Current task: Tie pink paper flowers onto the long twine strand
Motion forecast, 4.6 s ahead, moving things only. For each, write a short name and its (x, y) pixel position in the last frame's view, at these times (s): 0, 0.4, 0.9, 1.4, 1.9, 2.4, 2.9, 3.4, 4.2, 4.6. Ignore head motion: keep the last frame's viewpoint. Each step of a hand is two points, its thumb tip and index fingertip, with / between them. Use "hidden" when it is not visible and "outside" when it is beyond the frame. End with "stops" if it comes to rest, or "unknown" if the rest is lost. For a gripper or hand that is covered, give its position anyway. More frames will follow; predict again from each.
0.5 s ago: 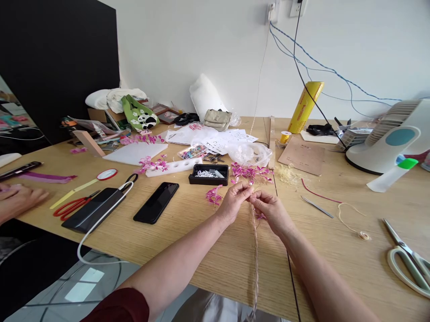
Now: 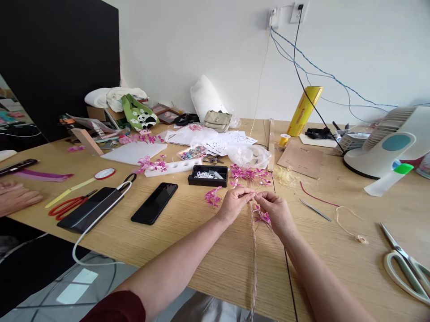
left hand: (256, 194)/(258, 194) (255, 195)/(256, 197) (256, 193)/(255, 196) (253, 192)/(253, 194) (257, 196)/(254, 185) (255, 195)/(254, 189) (253, 194)/(253, 194) (253, 194)/(251, 194) (243, 184)/(240, 187) (247, 188)/(245, 186)

